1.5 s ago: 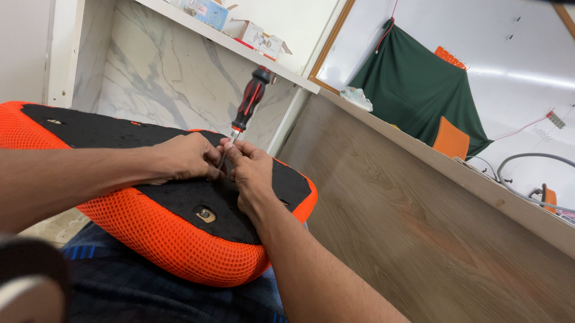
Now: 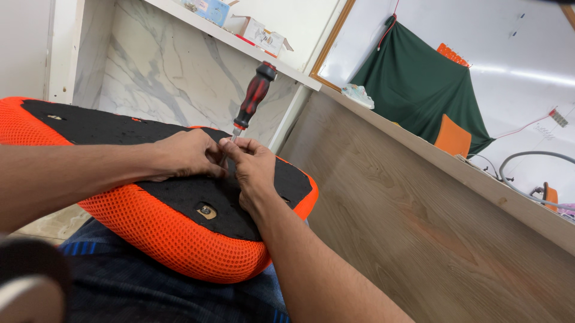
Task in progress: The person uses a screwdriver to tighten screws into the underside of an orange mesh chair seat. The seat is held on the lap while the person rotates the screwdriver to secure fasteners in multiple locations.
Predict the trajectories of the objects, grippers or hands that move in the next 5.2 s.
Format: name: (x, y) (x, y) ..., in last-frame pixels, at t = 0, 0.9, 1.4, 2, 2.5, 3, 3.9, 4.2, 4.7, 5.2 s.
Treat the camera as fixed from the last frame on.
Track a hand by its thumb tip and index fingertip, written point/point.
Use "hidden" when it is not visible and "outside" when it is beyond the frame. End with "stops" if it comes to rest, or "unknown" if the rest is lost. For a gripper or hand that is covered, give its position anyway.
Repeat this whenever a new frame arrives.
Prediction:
left hand: (215, 176)/(211, 172) (221, 174)/(217, 174) (218, 174)/(217, 169) (218, 173)/(223, 170) (217, 175)/(220, 171) (215, 176)/(220, 173) (217, 177)/(212, 172) (217, 175)/(219, 171) (219, 174)/(214, 171) (217, 172)/(213, 171)

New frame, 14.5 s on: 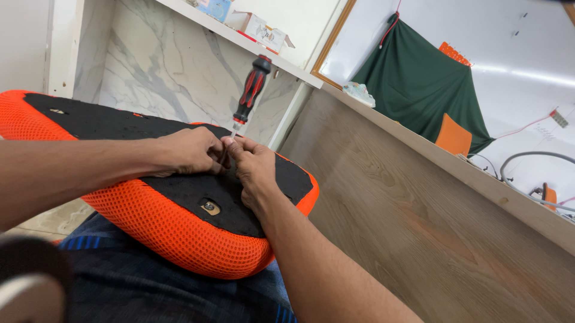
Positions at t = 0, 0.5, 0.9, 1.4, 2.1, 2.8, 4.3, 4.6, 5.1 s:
red and black screwdriver: (243, 110) (243, 111) (240, 110) (246, 112) (240, 110) (246, 112) (255, 121) (250, 116) (251, 117)

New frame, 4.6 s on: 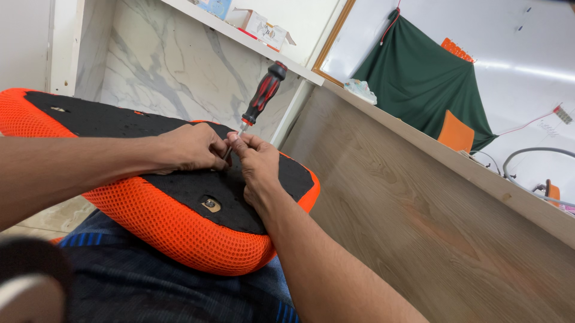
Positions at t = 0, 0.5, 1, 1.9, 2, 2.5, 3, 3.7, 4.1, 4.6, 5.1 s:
red and black screwdriver: (252, 112) (253, 113) (259, 116) (253, 112) (254, 113) (265, 126) (244, 108) (245, 109) (240, 108) (249, 111) (240, 108)
left hand: (222, 170)/(222, 166) (220, 172)/(223, 167) (219, 170)/(225, 166) (225, 169)/(219, 168) (224, 171)/(221, 166) (220, 172)/(221, 163) (208, 133)/(214, 140) (212, 136)/(217, 143) (215, 136)/(216, 146) (231, 132)/(235, 136) (238, 137)/(238, 140)
right hand: (232, 136)/(231, 138) (231, 136)/(233, 140) (235, 137)/(232, 138) (231, 135)/(234, 142) (231, 135)/(234, 143) (239, 138)/(239, 147) (227, 140)/(221, 138) (227, 139)/(225, 142) (221, 139)/(223, 142) (226, 139)/(225, 145) (223, 146)/(221, 146)

